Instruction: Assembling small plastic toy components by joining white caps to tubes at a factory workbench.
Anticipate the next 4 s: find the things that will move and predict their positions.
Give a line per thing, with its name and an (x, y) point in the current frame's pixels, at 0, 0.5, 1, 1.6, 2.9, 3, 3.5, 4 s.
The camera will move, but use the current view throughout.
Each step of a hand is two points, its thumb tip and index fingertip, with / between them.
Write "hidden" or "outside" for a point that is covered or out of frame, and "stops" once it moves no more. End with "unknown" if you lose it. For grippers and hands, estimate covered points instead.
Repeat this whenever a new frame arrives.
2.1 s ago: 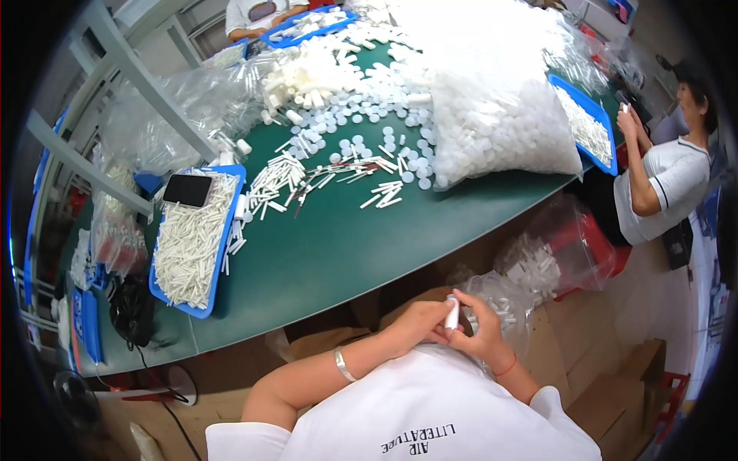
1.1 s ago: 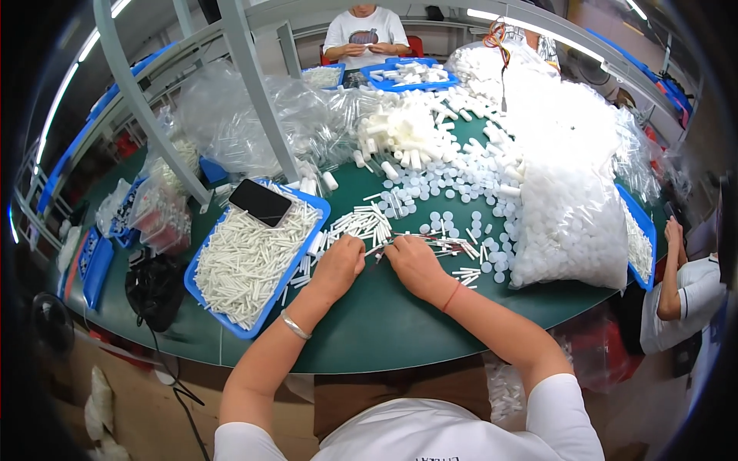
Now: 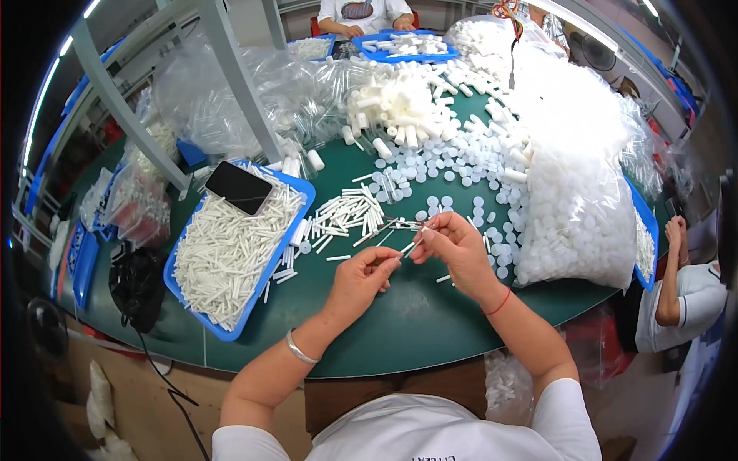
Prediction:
thin white sleeve: (395, 258) (400, 260) (418, 242) (458, 216) (448, 224) (448, 225) (457, 227) hidden
metal pin with red wires: (409, 245) (407, 257) (422, 243) (448, 223) (433, 221) (434, 221) (436, 222) (431, 233)
round translucent cap: hidden hidden hidden hidden (411, 214) (412, 215) (414, 218) (423, 232)
left hand: (393, 261)/(396, 255) (399, 264)/(402, 261) (412, 249)/(413, 248) (429, 198)/(426, 190) (406, 217)/(412, 204) (407, 217)/(413, 205) (409, 224)/(413, 208) (418, 232)/(420, 228)
right hand: (427, 234)/(426, 230) (411, 264)/(413, 256) (424, 252)/(423, 243) (471, 202)/(469, 204) (445, 226)/(444, 225) (445, 226)/(445, 226) (446, 225)/(446, 226) (438, 237)/(438, 232)

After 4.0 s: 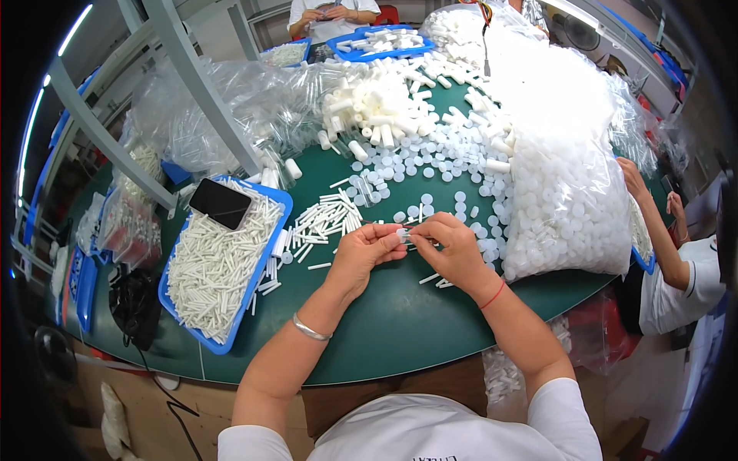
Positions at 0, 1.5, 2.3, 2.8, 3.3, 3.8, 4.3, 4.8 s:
round translucent cap: (401, 234) (415, 227) hidden hidden hidden hidden hidden hidden
thick white cylinder: hidden (395, 240) (389, 258) (393, 255) (418, 216) (394, 255) (393, 260) (393, 268)
clear plastic tube: hidden (366, 191) (366, 191) (366, 191) (382, 199) (381, 256) (390, 264) (390, 271)
left hand: (396, 235)/(399, 229) (392, 245)/(397, 231) (382, 252)/(386, 239) (387, 234)/(381, 215) (384, 213)/(386, 189) (392, 259)/(382, 254) (393, 245)/(398, 266) (392, 255)/(398, 278)
right hand: (417, 238)/(417, 233) (415, 233)/(420, 225) (413, 251)/(408, 242) (401, 266)/(402, 248) (420, 225)/(420, 211) (405, 264)/(397, 250) (399, 267)/(391, 246) (398, 271)/(373, 250)

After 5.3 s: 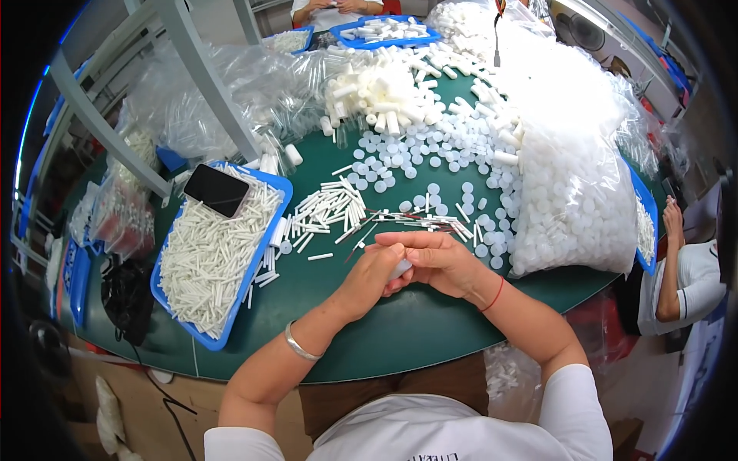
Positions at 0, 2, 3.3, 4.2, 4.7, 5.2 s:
thin white sleeve: (319, 256) (331, 255) (351, 257) (350, 255) (425, 205) (425, 208)
metal pin with red wires: hidden (394, 243) (364, 243) (362, 251) (421, 218) (399, 204)
left hand: (397, 243)/(405, 275) (324, 256)/(324, 251) (353, 261)/(358, 251) (354, 259)/(351, 250) (382, 195)/(378, 181) (382, 213)/(378, 194)
right hand: (409, 249)/(379, 239) (410, 260)/(408, 255) (379, 224)/(367, 222) (366, 250)/(367, 252) (431, 184)/(429, 187) (408, 209)/(409, 203)

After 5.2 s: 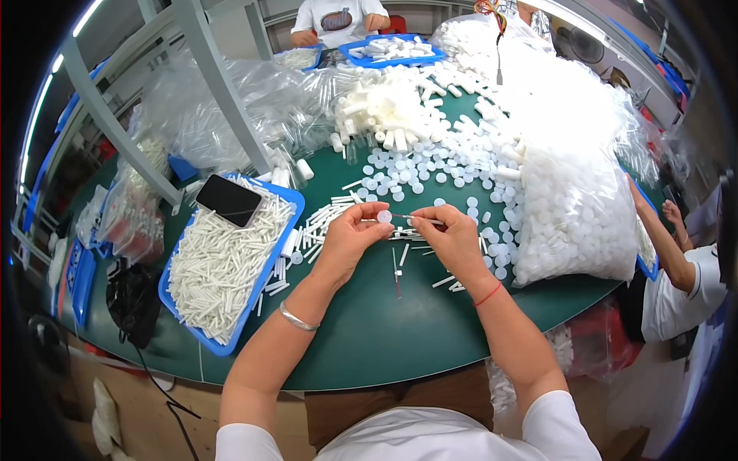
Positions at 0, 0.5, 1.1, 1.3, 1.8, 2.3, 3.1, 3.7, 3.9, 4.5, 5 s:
thin white sleeve: (431, 220) (430, 224) (430, 225) (427, 225) (428, 231) (424, 235) (433, 212) (413, 208) (402, 216) hidden hidden
metal pin with red wires: (406, 217) (405, 221) (403, 224) (401, 225) (401, 227) (404, 234) (416, 220) hidden hidden hidden hidden
round translucent cap: (384, 216) (381, 219) (383, 222) (383, 224) (385, 228) (393, 236) (410, 221) hidden hidden hidden hidden
thick white cylinder: hidden hidden hidden hidden hidden hidden hidden (380, 219) (380, 232) (379, 251) (386, 248)
left hand: (389, 226)/(385, 208) (383, 229)/(384, 206) (384, 230)/(384, 212) (384, 230)/(383, 214) (380, 226)/(386, 225) (389, 235)/(392, 233) (309, 171)/(305, 169) (380, 221)/(373, 215) (388, 240)/(378, 231) (375, 239)/(386, 242) (377, 244)/(376, 233)
right hand: (414, 222)/(416, 216) (414, 223)/(416, 222) (413, 227)/(415, 223) (413, 228)/(414, 223) (414, 229)/(414, 224) (403, 237)/(405, 233) (420, 215)/(418, 219) (415, 218)/(412, 210) (405, 229)/(402, 218) (402, 244)/(401, 236) (404, 249)/(396, 231)

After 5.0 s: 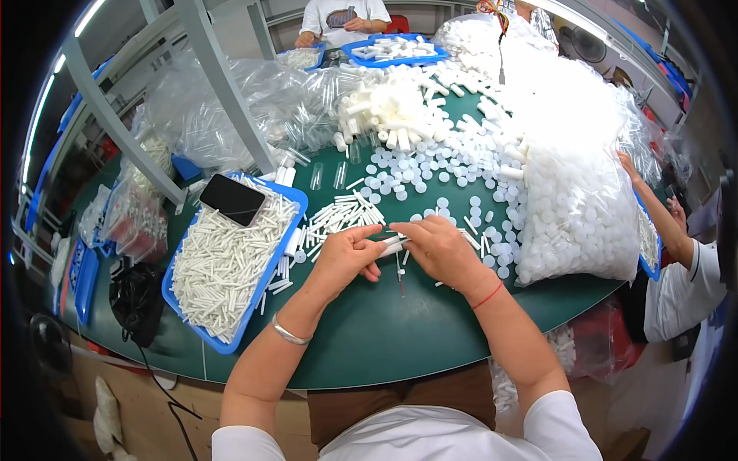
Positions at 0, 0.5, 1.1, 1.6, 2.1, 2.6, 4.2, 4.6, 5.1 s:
thick white cylinder: (391, 247) (402, 234) (405, 220) (388, 250) (384, 264) hidden hidden hidden hidden
clear plastic tube: (340, 175) (357, 195) (382, 224) (377, 249) (381, 266) hidden hidden hidden hidden
left hand: (383, 243)/(381, 231) (351, 174)/(340, 160) (389, 232)/(391, 216) (393, 254)/(384, 247) (390, 238)/(399, 259) (394, 252)/(397, 274) (502, 430)/(544, 427) (351, 425)/(436, 399) (338, 245)/(345, 230)
right hand: (409, 248)/(401, 230) (402, 245)/(406, 230) (413, 226)/(410, 211) (401, 256)/(393, 239) (398, 255)/(389, 238) (395, 270)/(371, 251) (515, 403)/(531, 383) (510, 373)/(516, 347) (401, 271)/(413, 264)

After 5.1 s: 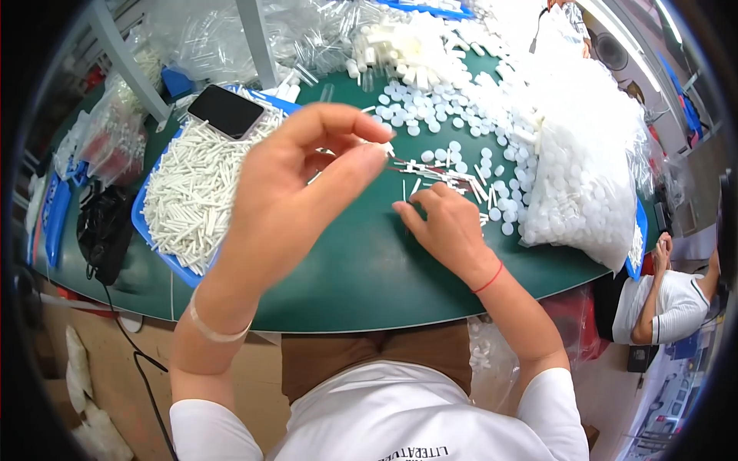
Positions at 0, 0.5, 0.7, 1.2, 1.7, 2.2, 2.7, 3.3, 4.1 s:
thin white sleeve: (367, 179) (374, 183) (381, 176) (380, 185) (401, 201) (460, 171) (480, 150) (476, 150) (455, 161)
metal pin with red wires: (405, 196) (401, 187) (401, 184) (398, 186) (406, 201) (438, 164) (455, 148) (449, 150) (436, 163)
round translucent cap: hidden hidden hidden hidden hidden hidden (423, 149) (423, 155) (424, 164)
left hand: (369, 152)/(377, 137) (366, 185)/(364, 178) (376, 186)/(383, 176) (382, 190)/(384, 186) (394, 204)/(394, 205) (412, 137)/(419, 130) (418, 149)/(423, 141) unknown
right hand: (403, 209)/(416, 203) (408, 200)/(418, 198) (412, 193)/(411, 180) (413, 195)/(411, 186) (402, 208)/(403, 181) (444, 169)/(451, 168) (467, 148)/(462, 146) (461, 150)/(457, 147) (437, 163)/(432, 162)

